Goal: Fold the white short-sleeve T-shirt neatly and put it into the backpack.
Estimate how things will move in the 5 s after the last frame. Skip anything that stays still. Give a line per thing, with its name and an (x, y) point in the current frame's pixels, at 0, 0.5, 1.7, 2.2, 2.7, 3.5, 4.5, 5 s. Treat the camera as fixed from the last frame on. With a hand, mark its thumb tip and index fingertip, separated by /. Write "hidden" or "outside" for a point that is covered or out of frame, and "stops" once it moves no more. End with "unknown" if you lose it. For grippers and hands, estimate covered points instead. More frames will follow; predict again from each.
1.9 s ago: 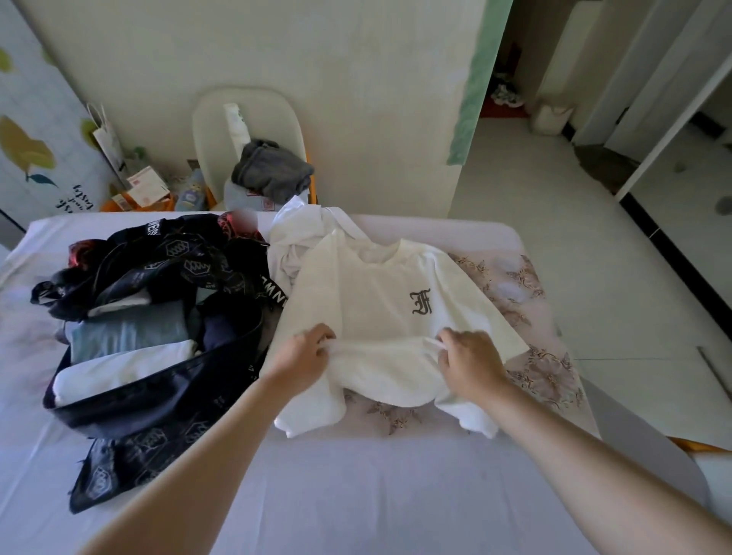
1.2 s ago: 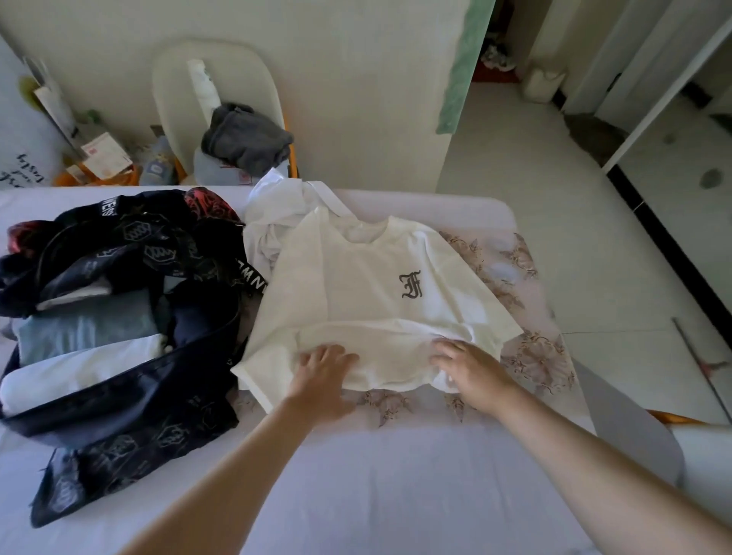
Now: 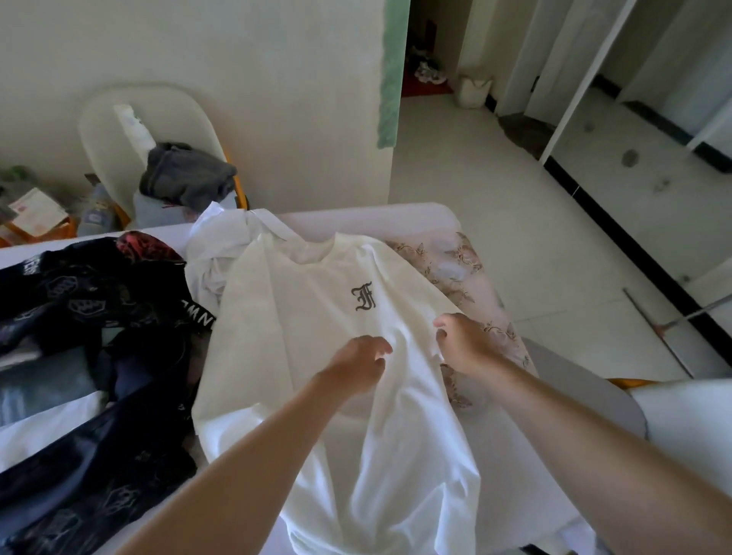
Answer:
white short-sleeve T-shirt with black logo: (337, 395) (328, 344) (353, 347) (360, 371) (352, 402) (350, 436) (342, 402) (344, 366)
left hand: (377, 357)/(390, 348) (395, 299)/(398, 278) (426, 341)/(417, 311) (377, 406)/(377, 381) (365, 518)/(356, 517) outside (237, 382)/(231, 362) (294, 310)/(297, 325)
right hand: (442, 330)/(435, 323) (459, 278)/(463, 281) (461, 336)/(446, 319) (466, 359)/(452, 349) (444, 501)/(448, 488) (363, 527)/(334, 486) (257, 326)/(265, 333) (317, 264)/(312, 277)

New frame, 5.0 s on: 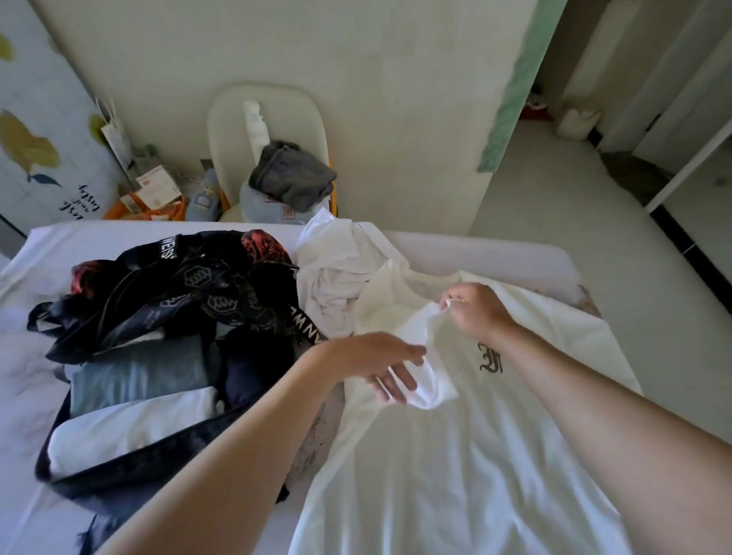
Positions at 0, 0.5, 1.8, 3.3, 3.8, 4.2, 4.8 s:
white short-sleeve T-shirt with black logo: (469, 429) (469, 416) (457, 434) (453, 462) (452, 510) (460, 510) (464, 464)
left hand: (423, 353)/(417, 367) (400, 297)/(413, 298) (353, 399)/(352, 392) (284, 530)/(299, 497) outside outside outside/(452, 554)
right hand: (448, 304)/(439, 317) (443, 336)/(448, 343) (418, 387)/(399, 380) (398, 532)/(384, 477) outside (535, 544)/(520, 524) outside/(478, 544)

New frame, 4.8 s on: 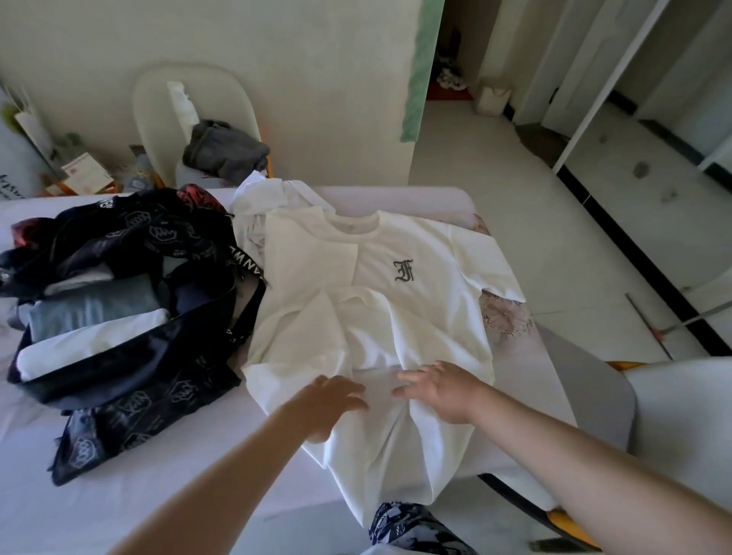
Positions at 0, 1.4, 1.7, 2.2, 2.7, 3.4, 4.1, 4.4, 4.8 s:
white short-sleeve T-shirt with black logo: (375, 332) (393, 341) (387, 332) (387, 321) (395, 332) (385, 333) (386, 335) (388, 322) (382, 305)
left hand: (329, 408)/(371, 396) (378, 385)/(381, 383) (449, 305)/(460, 309) (514, 318)/(513, 315) (408, 277)/(415, 267) (407, 322)/(414, 313) (382, 338)/(381, 341) (381, 292)/(381, 294) (379, 278)/(387, 255)
right hand: (432, 387)/(389, 385) (457, 339)/(455, 347) (512, 334)/(510, 326) (540, 313)/(535, 312) (468, 320)/(448, 279) (474, 339)/(469, 335) (498, 351)/(506, 351) (503, 279)/(500, 284) (465, 289)/(472, 271)

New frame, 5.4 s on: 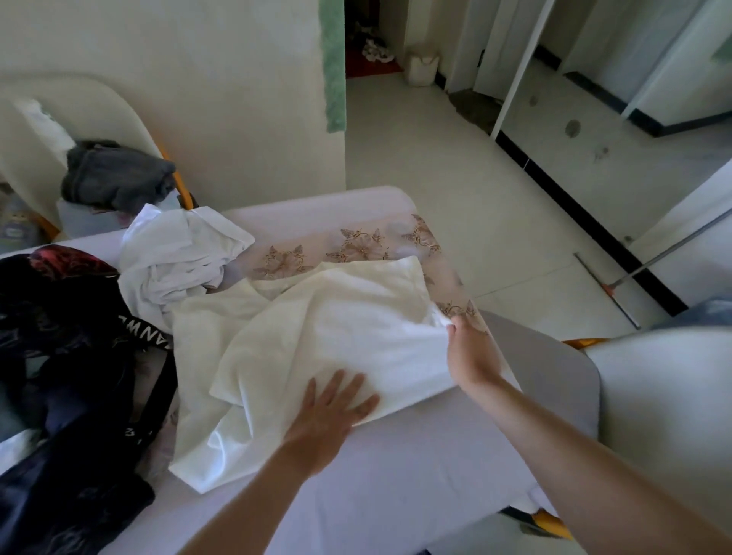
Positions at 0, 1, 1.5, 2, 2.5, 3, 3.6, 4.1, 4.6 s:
white short-sleeve T-shirt with black logo: (315, 360) (320, 411) (315, 410) (324, 406) (313, 408) (323, 401) (324, 401) (323, 400) (318, 390)
left hand: (341, 444)/(369, 403) (187, 493)/(205, 503) (214, 424)/(206, 431) (216, 443)/(207, 464) (160, 402)/(172, 407) (158, 373)/(170, 356) (152, 361)/(174, 342) (194, 365)/(191, 362) (155, 356)/(165, 336)
right hand: (455, 324)/(456, 325) (334, 468)/(337, 474) (280, 366)/(243, 356) (290, 428)/(297, 412) (286, 365)/(283, 380) (279, 324)/(271, 320) (284, 343)/(270, 333) (314, 357)/(311, 356) (315, 302)/(317, 301)

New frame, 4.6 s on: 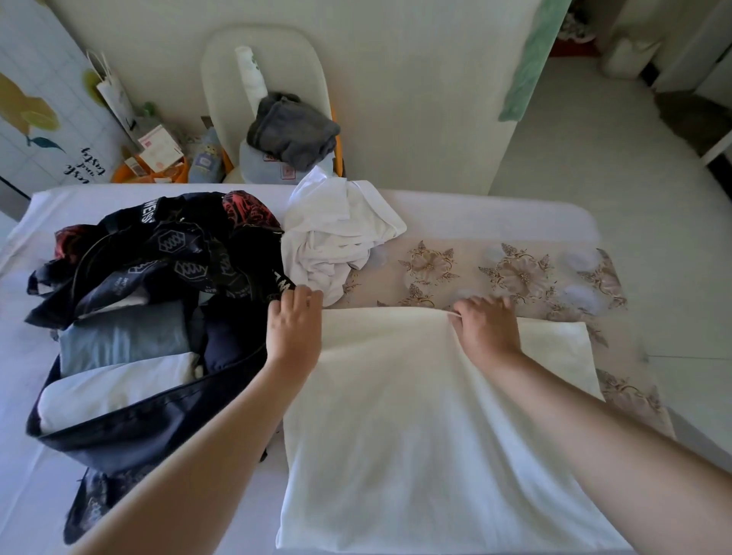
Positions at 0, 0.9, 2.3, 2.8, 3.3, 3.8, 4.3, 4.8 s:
white short-sleeve T-shirt with black logo: (440, 423) (457, 432) (423, 450) (423, 437) (420, 426) (428, 452) (369, 457) (412, 428)
left hand: (299, 326)/(311, 308) (292, 481)/(281, 483) (500, 356)/(509, 341) (519, 344)/(517, 342) (560, 405)/(623, 403) (511, 386)/(532, 397) (373, 435)/(395, 412) (445, 451)/(449, 396)
right hand: (458, 321)/(462, 322) (379, 503)/(378, 449) (568, 390)/(567, 359) (583, 354)/(591, 335) (574, 462)/(602, 427) (567, 490)/(585, 482) (445, 459)/(435, 430) (475, 461)/(474, 404)

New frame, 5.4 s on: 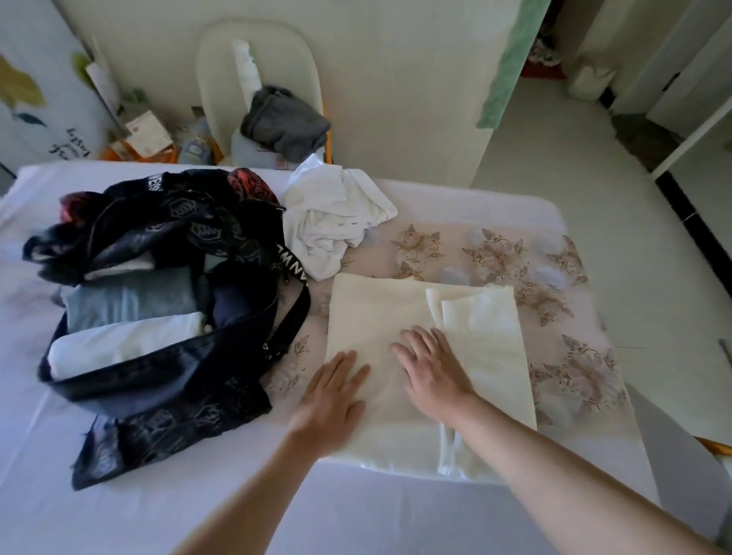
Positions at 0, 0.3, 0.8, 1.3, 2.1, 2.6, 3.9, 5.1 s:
white short-sleeve T-shirt with black logo: (429, 372) (427, 372) (432, 376) (486, 383) (487, 381) (477, 384) (483, 383) (483, 348)
left hand: (361, 400)/(364, 364) (346, 411)/(316, 365) (354, 410)/(354, 396) (506, 424)/(501, 427) (480, 325)/(487, 301) (450, 313)/(440, 282) (461, 474)/(467, 426) (474, 415)/(466, 351)
right hand: (412, 374)/(400, 356) (351, 347)/(327, 345) (411, 318)/(407, 331) (560, 382)/(513, 353) (502, 320)/(505, 303) (483, 365)/(482, 334) (519, 457)/(501, 438) (498, 411)/(502, 355)

